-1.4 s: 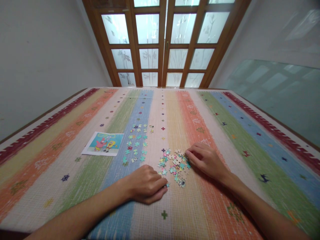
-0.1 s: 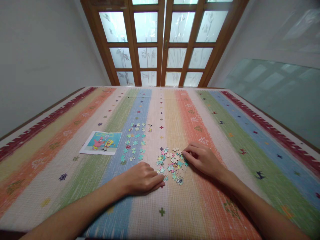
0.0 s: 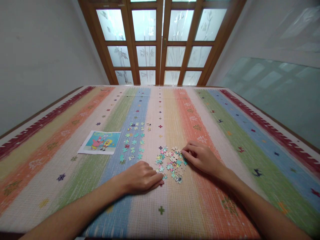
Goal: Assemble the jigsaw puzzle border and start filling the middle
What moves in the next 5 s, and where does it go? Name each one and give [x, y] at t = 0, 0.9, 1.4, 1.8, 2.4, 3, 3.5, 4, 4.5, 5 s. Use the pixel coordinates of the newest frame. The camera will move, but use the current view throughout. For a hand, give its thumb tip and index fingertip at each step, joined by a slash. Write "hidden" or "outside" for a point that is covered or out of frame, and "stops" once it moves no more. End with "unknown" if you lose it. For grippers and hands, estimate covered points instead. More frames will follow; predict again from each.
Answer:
pale yellow-green puzzle piece: hidden hidden hidden hidden hidden hidden hidden [166, 164] [173, 167] [150, 135]
left hand: [164, 182]/[156, 182] [163, 175]/[161, 173] [167, 187]/[172, 170] [173, 181]/[176, 166] [174, 183]/[176, 171] [174, 177]/[177, 170] [172, 168]/[172, 168] [168, 167]/[170, 167] [170, 166]/[170, 166] [147, 134]/[147, 135]
right hand: [183, 152]/[184, 157] [182, 155]/[182, 157] [181, 161]/[178, 164] [183, 156]/[179, 160] [184, 153]/[180, 157] [184, 151]/[182, 155] [191, 144]/[187, 146] [192, 143]/[188, 146] [191, 144]/[187, 147] [190, 145]/[186, 148]

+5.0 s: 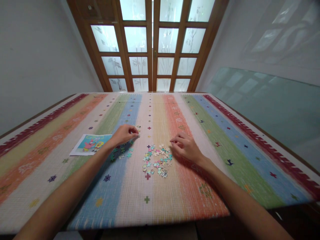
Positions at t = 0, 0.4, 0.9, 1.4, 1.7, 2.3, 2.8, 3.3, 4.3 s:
turquoise puzzle piece: hidden hidden hidden hidden hidden [164, 161] [151, 148] [139, 142] [138, 141]
left hand: [137, 135]/[137, 136] [137, 135]/[138, 136] [139, 135]/[139, 137] [151, 146]/[153, 148] [160, 160]/[162, 161] [163, 161]/[165, 162] [149, 148]/[150, 150] [138, 141]/[136, 145] [135, 138]/[135, 139]
right hand: [173, 142]/[170, 145] [173, 144]/[170, 146] [172, 145]/[170, 147] [168, 168]/[165, 164] [168, 171]/[165, 168] [166, 161]/[167, 161] [164, 154]/[164, 155] [166, 152]/[166, 155] [166, 151]/[168, 154]

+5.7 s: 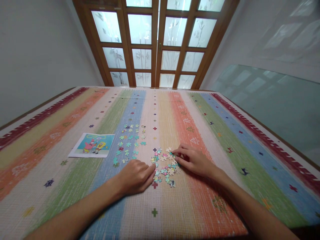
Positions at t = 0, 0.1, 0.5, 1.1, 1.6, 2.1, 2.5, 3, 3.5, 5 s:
left hand: [155, 172]/[154, 172] [155, 172]/[154, 172] [157, 175]/[157, 172] [158, 172]/[158, 164] [158, 173]/[159, 167] [157, 179]/[156, 172] [157, 181]/[158, 175] [157, 183]/[161, 181] [159, 181]/[159, 182] [163, 187]/[164, 186]
right hand: [176, 158]/[171, 157] [176, 158]/[172, 157] [178, 156]/[174, 158] [178, 157]/[175, 158] [181, 175]/[177, 172] [177, 176]/[172, 174] [179, 177]/[177, 179] [179, 177]/[183, 181] [175, 171]/[171, 172] [178, 185]/[173, 189]

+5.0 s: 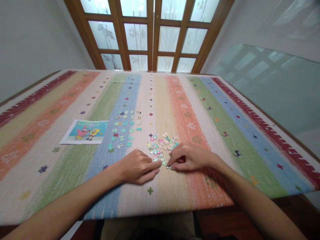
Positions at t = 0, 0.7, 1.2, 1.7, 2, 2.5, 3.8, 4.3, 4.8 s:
pale green puzzle piece: [163, 163] [165, 165] [162, 167] [161, 167] [143, 138] [140, 137] stops
left hand: [158, 170]/[160, 168] [163, 168]/[163, 167] [163, 170]/[163, 168] [160, 164]/[159, 168] [142, 137]/[144, 139] [138, 135]/[141, 133] [138, 135]/[141, 135] [143, 139]/[146, 139] [152, 156]/[156, 156]
right hand: [173, 167]/[168, 171] [178, 163]/[179, 165] [179, 137]/[181, 141] [179, 137]/[180, 141] [178, 137]/[180, 142] [177, 138]/[178, 142] [177, 147]/[167, 149] [176, 151]/[164, 152] [178, 152]/[170, 155]

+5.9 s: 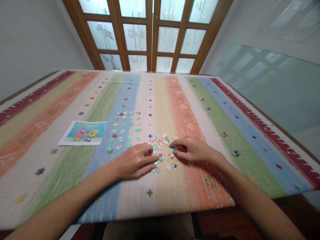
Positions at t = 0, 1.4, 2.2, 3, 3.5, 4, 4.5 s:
light blue puzzle piece: [159, 158] [143, 140] [138, 144] [139, 146] [139, 146] hidden hidden
teal puzzle piece: hidden hidden [173, 146] [171, 147] [175, 146] [178, 146] [179, 148]
left hand: [155, 165]/[160, 160] [142, 140]/[140, 144] [137, 142]/[136, 144] [138, 148]/[138, 147] [139, 147]/[140, 147] [157, 170]/[162, 156] [158, 171]/[164, 159]
right hand: [175, 152]/[170, 151] [168, 156]/[171, 157] [173, 149]/[173, 147] [173, 148]/[169, 147] [179, 147]/[172, 147] [179, 148]/[178, 147] [182, 150]/[179, 149]

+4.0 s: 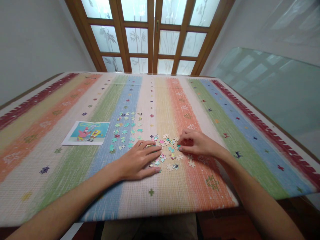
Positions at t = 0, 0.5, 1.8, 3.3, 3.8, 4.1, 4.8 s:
left hand: [159, 170]/[164, 156] [160, 170]/[166, 159] [162, 168]/[165, 157] [162, 167]/[164, 159] [164, 168]/[167, 160] [165, 170]/[167, 159] [160, 161]/[165, 151]
right hand: [180, 148]/[179, 148] [183, 151]/[180, 149] [180, 143]/[177, 142] [175, 142]/[167, 142] [172, 145]/[165, 145] [169, 145]/[166, 145] [172, 138]/[172, 144]

